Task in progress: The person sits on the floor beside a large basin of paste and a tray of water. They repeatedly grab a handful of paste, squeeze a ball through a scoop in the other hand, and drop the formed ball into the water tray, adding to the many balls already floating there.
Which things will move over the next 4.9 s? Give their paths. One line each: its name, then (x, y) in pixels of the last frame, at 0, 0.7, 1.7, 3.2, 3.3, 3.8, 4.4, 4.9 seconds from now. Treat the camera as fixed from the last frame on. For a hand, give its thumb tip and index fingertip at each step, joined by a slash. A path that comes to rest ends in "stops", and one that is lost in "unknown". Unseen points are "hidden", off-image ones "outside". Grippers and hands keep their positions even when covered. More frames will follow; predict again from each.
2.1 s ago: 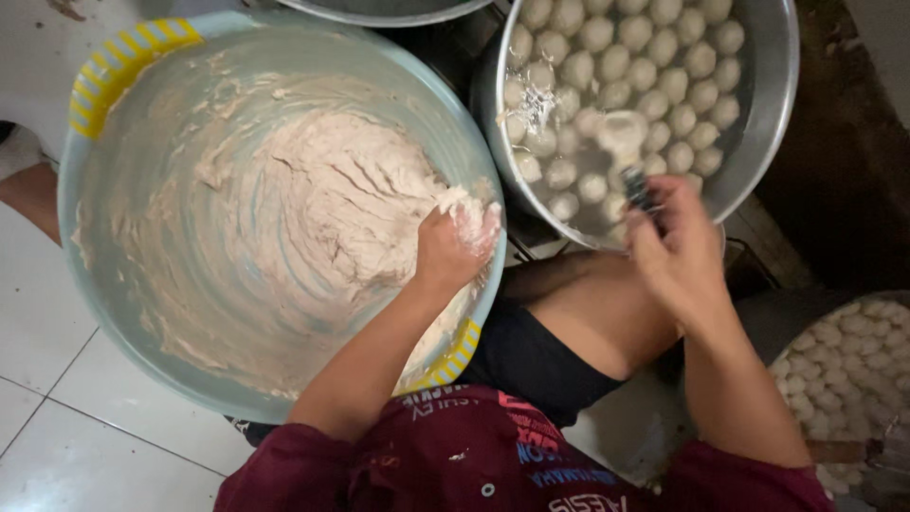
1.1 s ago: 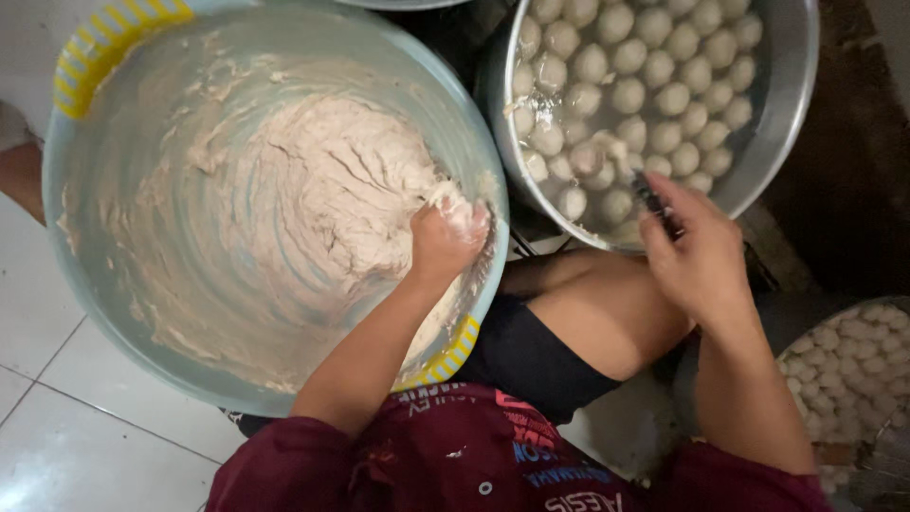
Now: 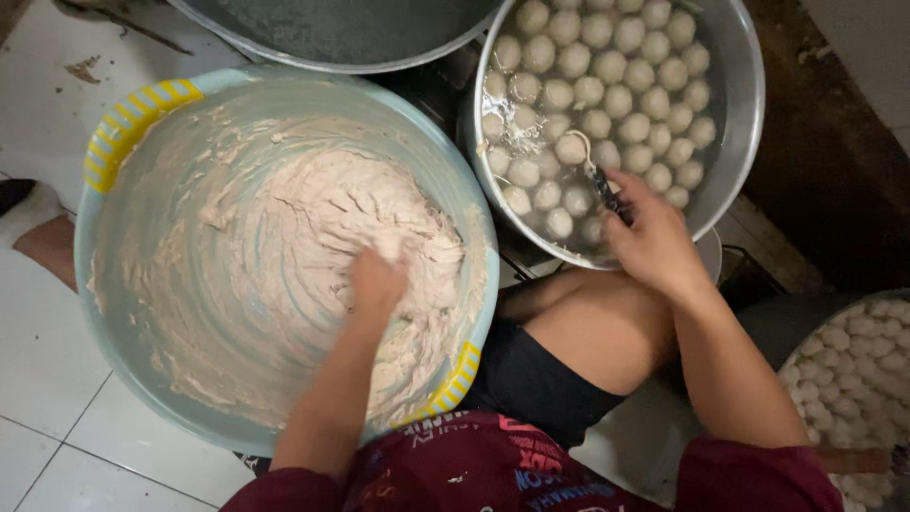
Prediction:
small scoop with black handle: (593, 174) (525, 263) (523, 267) (513, 271) (511, 275) (596, 207) (510, 279) (564, 206)
paste ball: hidden hidden hidden (484, 253) (484, 253) (571, 184) hidden hidden
paste ball: hidden hidden hidden hidden hidden hidden (483, 257) (542, 166)
left hand: (414, 241)/(375, 245) (505, 256)/(487, 246) (500, 261)/(481, 250) (499, 260)/(490, 247) (497, 257)/(483, 249) (467, 246)/(452, 246) (503, 261)/(489, 250) (387, 201)/(353, 218)
right hand: (603, 215)/(605, 173) (551, 297)/(540, 256) (551, 303)/(538, 258) (542, 301)/(528, 258) (539, 305)/(520, 267) (616, 244)/(616, 197) (536, 306)/(521, 274) (582, 234)/(565, 202)

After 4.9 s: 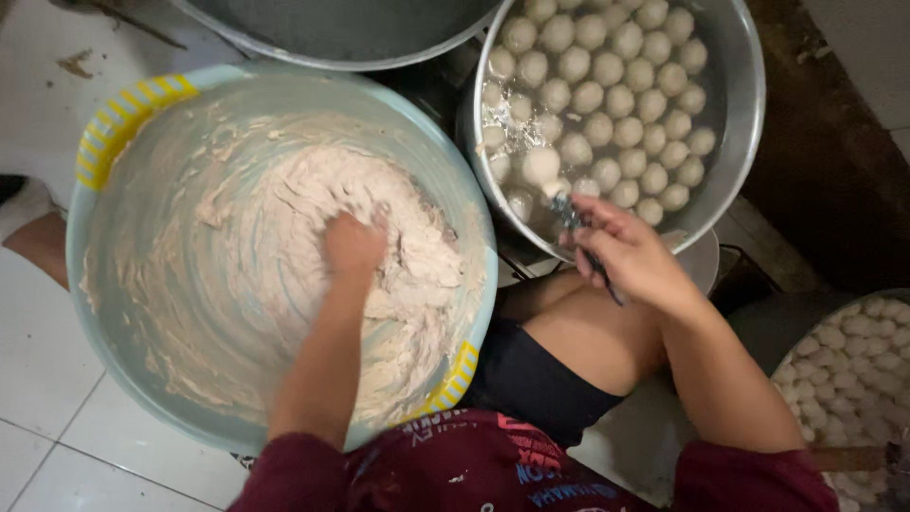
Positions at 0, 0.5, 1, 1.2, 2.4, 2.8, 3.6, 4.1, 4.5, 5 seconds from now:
small scoop with black handle: (562, 205) (585, 182) (506, 270) (517, 257) (606, 149) (534, 243) (577, 161) (509, 266) (542, 219) (590, 136)
mass of pale paste: (363, 235) (351, 230) (347, 229) (348, 230) (361, 226) (352, 220) (352, 225) (346, 227) (365, 232) (347, 222)
paste ball: hidden hidden (478, 247) (490, 232) hidden hidden hidden hidden hidden hidden
paste ball: hidden hidden hidden hidden hidden hidden hidden (479, 252) (511, 184) (551, 112)
left hand: (384, 199)/(349, 216) (475, 231)/(463, 234) (488, 252)/(471, 241) (460, 252)/(440, 236) (435, 262)/(410, 248) (485, 239)/(460, 239) (464, 240)/(453, 241) (497, 255)/(484, 246) (391, 231)/(352, 234) (473, 225)/(461, 236)
right hand: (579, 233)/(563, 200) (595, 226)/(591, 197) (536, 297)/(515, 262) (553, 288)/(531, 254) (611, 187)/(611, 134) (561, 274)/(554, 241) (591, 193)/(590, 148) (537, 295)/(520, 255) (571, 242)/(548, 212) (591, 173)/(595, 139)

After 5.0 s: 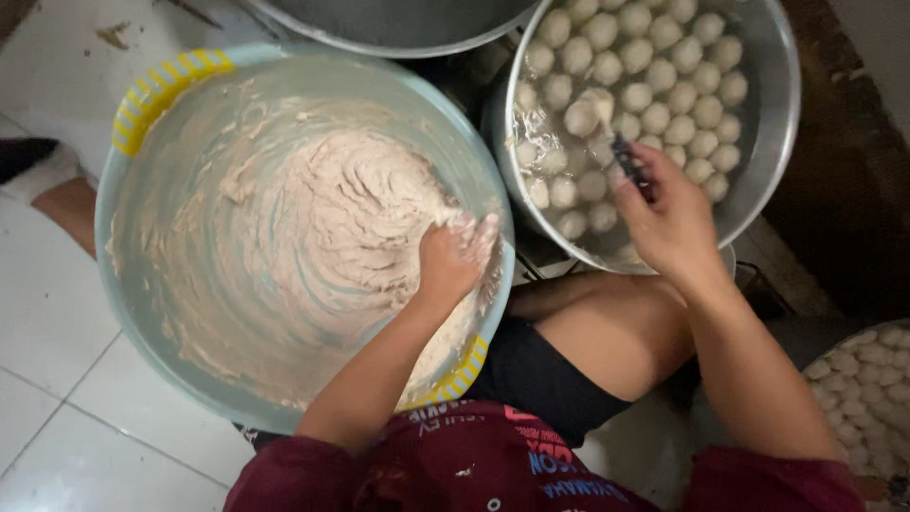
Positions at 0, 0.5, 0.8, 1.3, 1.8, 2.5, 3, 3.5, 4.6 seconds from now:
small scoop with black handle: (619, 145) (524, 259) (568, 216) (542, 241) (543, 236) (574, 210) (535, 243) (584, 204) (594, 148)
paste ball: hidden (497, 235) (544, 179) hidden hidden hidden hidden hidden hidden
paste ball: hidden hidden hidden (485, 243) (516, 205) hidden hidden hidden hidden
paste ball: hidden hidden hidden hidden hidden (475, 232) (507, 216) hidden hidden
left hand: (492, 224)/(479, 234) (507, 247)/(498, 236) (478, 225)/(454, 228) (506, 234)/(492, 231) (453, 182)/(409, 181) (498, 223)/(479, 227) (492, 237)/(478, 220) (485, 226)/(473, 229) (462, 225)/(446, 231)
right hand: (616, 182)/(623, 149) (550, 287)/(538, 252) (588, 246)/(574, 202) (566, 274)/(557, 233) (571, 256)/(550, 232) (591, 244)/(579, 215) (560, 273)/(543, 236) (594, 235)/(598, 192) (600, 190)/(614, 149)

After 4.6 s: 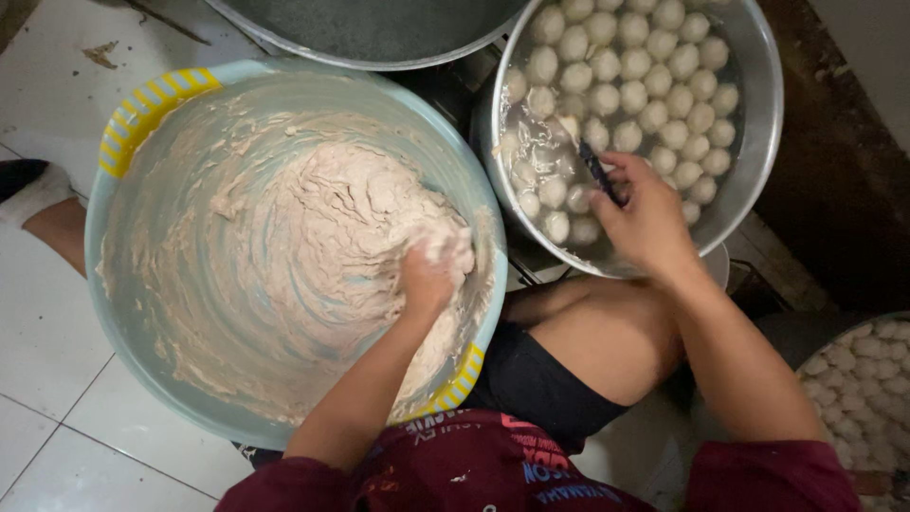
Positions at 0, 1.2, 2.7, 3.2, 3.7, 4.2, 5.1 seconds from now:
small scoop with black handle: (587, 154) (604, 174) hidden hidden (616, 179) (581, 223) (619, 200)
mass of pale paste: (367, 232) (352, 225) (367, 220) (376, 229) (384, 223) (361, 220) (373, 221)
left hand: (458, 233)/(442, 239) (479, 232)/(465, 240) (419, 260)/(409, 247) (379, 216)/(351, 212) (349, 145)/(314, 128) (484, 224)/(464, 238) (477, 226)/(470, 230)
right hand: (594, 195)/(607, 154) (616, 210)/(623, 171) (350, 407)/(278, 365) (380, 449)/(330, 399) (629, 209)/(627, 171) (596, 250)/(589, 229) (633, 237)/(636, 197)

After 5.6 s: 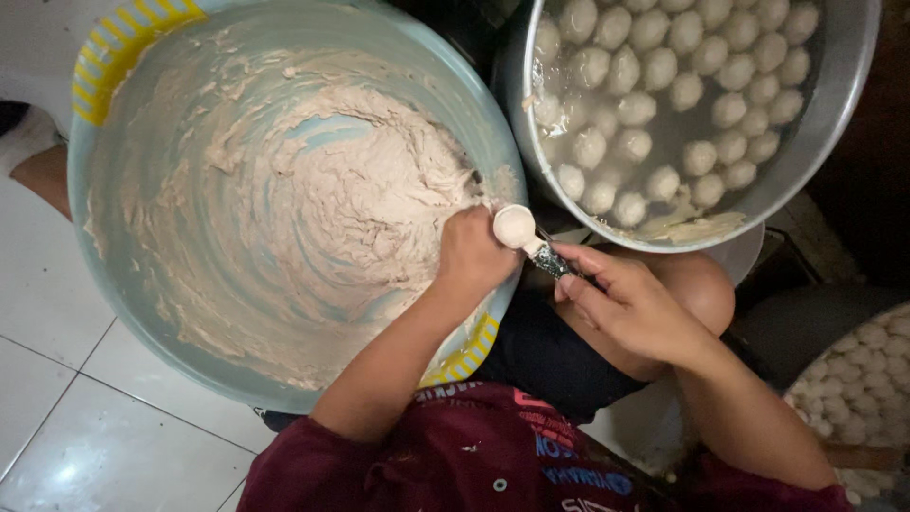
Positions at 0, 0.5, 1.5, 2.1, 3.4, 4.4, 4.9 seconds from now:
small scoop with black handle: (539, 252) (646, 145) (594, 213) (553, 241) (568, 232) (559, 240) (628, 201)
paste ball: hidden hidden hidden hidden hidden (513, 222) (606, 164)
left hand: (521, 231)/(501, 224) (425, 179)/(390, 163) (487, 199)/(464, 198) (533, 233)/(513, 225) (533, 220)/(509, 214) (535, 225)/(519, 216) (484, 198)/(452, 199)
right hand: (564, 286)/(545, 249) (655, 183)/(666, 135) (614, 254)/(608, 204) (581, 281)/(575, 234) (589, 269)/(587, 227) (582, 279)/(579, 228) (639, 244)/(646, 189)

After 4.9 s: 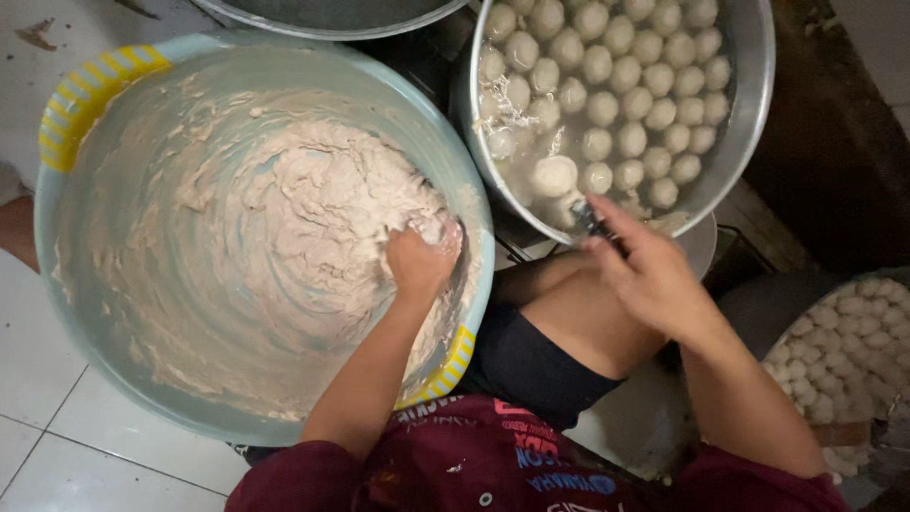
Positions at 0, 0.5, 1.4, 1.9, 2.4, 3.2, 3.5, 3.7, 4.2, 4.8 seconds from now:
small scoop with black handle: (579, 208) (529, 246) (616, 147) (525, 248) (583, 211) (508, 272) (596, 180) (613, 144) (550, 236) (590, 196)
mass of pale paste: (341, 210) (341, 212) (360, 204) (344, 204) (349, 204) (348, 199) (359, 208) (361, 205) (348, 196) (347, 194)
paste ball: hidden hidden hidden (478, 239) (560, 178) hidden hidden hidden hidden hidden
paste ball: hidden hidden hidden hidden hidden (484, 250) (580, 145) hidden hidden hidden
paste ball: hidden hidden hidden hidden hidden hidden hidden hidden (470, 238) (557, 168)
left hand: (450, 217)/(420, 221) (497, 238)/(486, 237) (417, 218)/(411, 213) (499, 240)/(483, 233) (457, 221)/(437, 230) (486, 256)/(466, 250) (355, 221)/(339, 221) (406, 217)/(385, 214) (492, 225)/(475, 227) (456, 215)/(443, 224)
right hand: (593, 246)/(593, 195) (551, 284)/(542, 238) (629, 181)/(640, 146) (549, 281)/(543, 239) (600, 250)/(595, 196) (536, 301)/(514, 268) (606, 223)/(602, 177) (629, 183)/(641, 145) (574, 270)/(570, 245) (608, 236)/(604, 190)

